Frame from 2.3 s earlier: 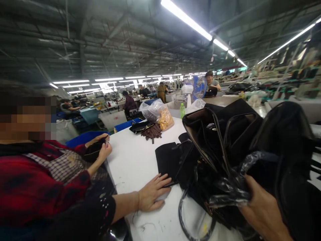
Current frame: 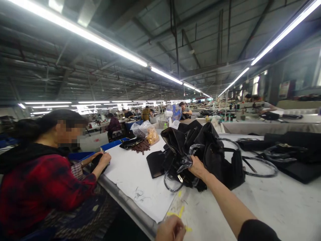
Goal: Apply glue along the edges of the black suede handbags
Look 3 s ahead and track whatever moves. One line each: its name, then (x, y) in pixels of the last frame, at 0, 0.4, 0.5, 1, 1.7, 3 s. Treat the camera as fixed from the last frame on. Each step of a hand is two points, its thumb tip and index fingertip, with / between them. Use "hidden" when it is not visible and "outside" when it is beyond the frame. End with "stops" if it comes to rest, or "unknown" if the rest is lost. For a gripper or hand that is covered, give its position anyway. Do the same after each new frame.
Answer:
black suede handbag with gold clasp: hidden (218, 162) (224, 168) (246, 193) (262, 205) (240, 211)
black suede handbag with gold clasp: hidden (244, 180) (253, 185) (290, 219) stops
small black suede handbag: hidden (196, 136) (196, 139) (202, 146) (205, 149) (205, 149)
black handbag with wrapped handles: hidden (212, 138) (217, 142) (240, 151) stops

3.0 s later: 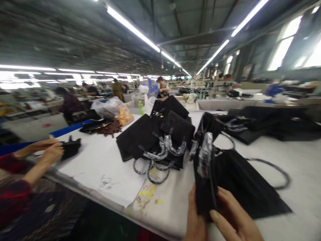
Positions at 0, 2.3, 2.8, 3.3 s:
black suede handbag with gold clasp: (206, 182) hidden (196, 160) (203, 193)

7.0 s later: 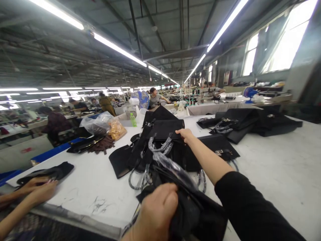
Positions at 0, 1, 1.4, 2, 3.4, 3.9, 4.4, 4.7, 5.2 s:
black suede handbag with gold clasp: (188, 208) (186, 187) (187, 186) (208, 193) (199, 189) (213, 198) (206, 223) (204, 233) (207, 240)
glue bottle with green nozzle: hidden outside outside outside outside outside outside outside (316, 239)
left hand: (174, 206)/(181, 201) (197, 174)/(186, 156) (190, 164)/(188, 148) (209, 168)/(210, 155) (225, 172)/(216, 170) (236, 197)/(224, 193) (237, 201)/(229, 195) stops
right hand: (177, 125)/(176, 128) (190, 163)/(190, 167) (188, 161)/(193, 170) (219, 181)/(219, 180) outside outside unknown

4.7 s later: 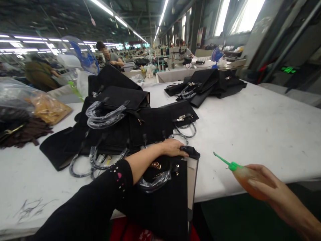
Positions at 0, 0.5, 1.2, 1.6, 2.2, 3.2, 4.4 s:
glue bottle with green nozzle: (251, 181) (233, 170) (227, 168) (228, 166) (233, 167) (228, 169) (229, 170)
right hand: (247, 179)/(246, 167) (228, 169)/(233, 161) (223, 169)/(225, 162) (224, 168)/(226, 162) (227, 168)/(229, 161) (222, 171)/(224, 164) (226, 174)/(230, 167)

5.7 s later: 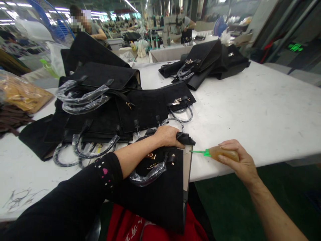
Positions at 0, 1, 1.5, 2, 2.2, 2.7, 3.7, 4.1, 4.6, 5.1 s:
black suede handbag with gold clasp: (154, 181) (155, 182) (155, 181) (154, 179) (154, 180) (154, 178) (153, 179) (154, 178) (148, 164) (149, 158)
glue bottle with green nozzle: (223, 155) (226, 170) (226, 172) (228, 176) (227, 188) (229, 197) (232, 200) (227, 200) (224, 185) (213, 164)
left hand: (186, 148)/(178, 138) (186, 148)/(178, 138) (186, 148)/(177, 137) (186, 148)/(177, 138) (186, 148)/(177, 138) (187, 148)/(177, 139) (186, 148)/(177, 138) (186, 148)/(177, 138) (170, 131)/(165, 129) (155, 135)/(163, 130)
right hand: (220, 157)/(224, 151) (222, 170)/(224, 164) (223, 175)/(224, 168) (225, 183)/(227, 175) (224, 191)/(226, 183) (225, 199)/(227, 191) (228, 205)/(229, 196) (225, 206)/(226, 198) (219, 190)/(219, 182) (209, 168)/(210, 160)

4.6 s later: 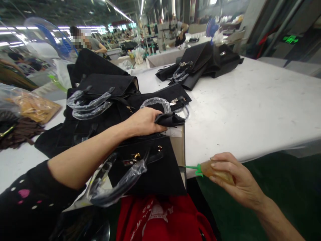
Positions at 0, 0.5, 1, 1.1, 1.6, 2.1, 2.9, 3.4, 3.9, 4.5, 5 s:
black suede handbag with gold clasp: (148, 157) (148, 152) (148, 153) (148, 154) (146, 157) (146, 160) (144, 165) (143, 172) (142, 177) (142, 181) (139, 188)
glue bottle with green nozzle: (217, 171) (206, 155) (208, 150) (205, 149) (208, 148) (209, 153) (211, 160) (213, 169) (210, 172) (212, 169) (215, 173)
left hand: (166, 128)/(161, 126) (152, 132)/(159, 127) (152, 133)/(161, 129) (151, 134)/(162, 129) (152, 136)/(163, 129) (153, 140)/(164, 132) (149, 146)/(160, 136) (146, 152)/(158, 142) (145, 155)/(156, 145) (143, 158)/(155, 147) (145, 160)/(155, 153)
right hand: (214, 177)/(212, 169) (204, 158)/(204, 151) (203, 153)/(204, 146) (203, 151)/(204, 145) (205, 151)/(207, 144) (207, 157)/(207, 150) (209, 164)/(209, 157) (209, 170)/(209, 162) (208, 179)/(206, 163) (211, 176)/(209, 161) (211, 179)/(208, 165)

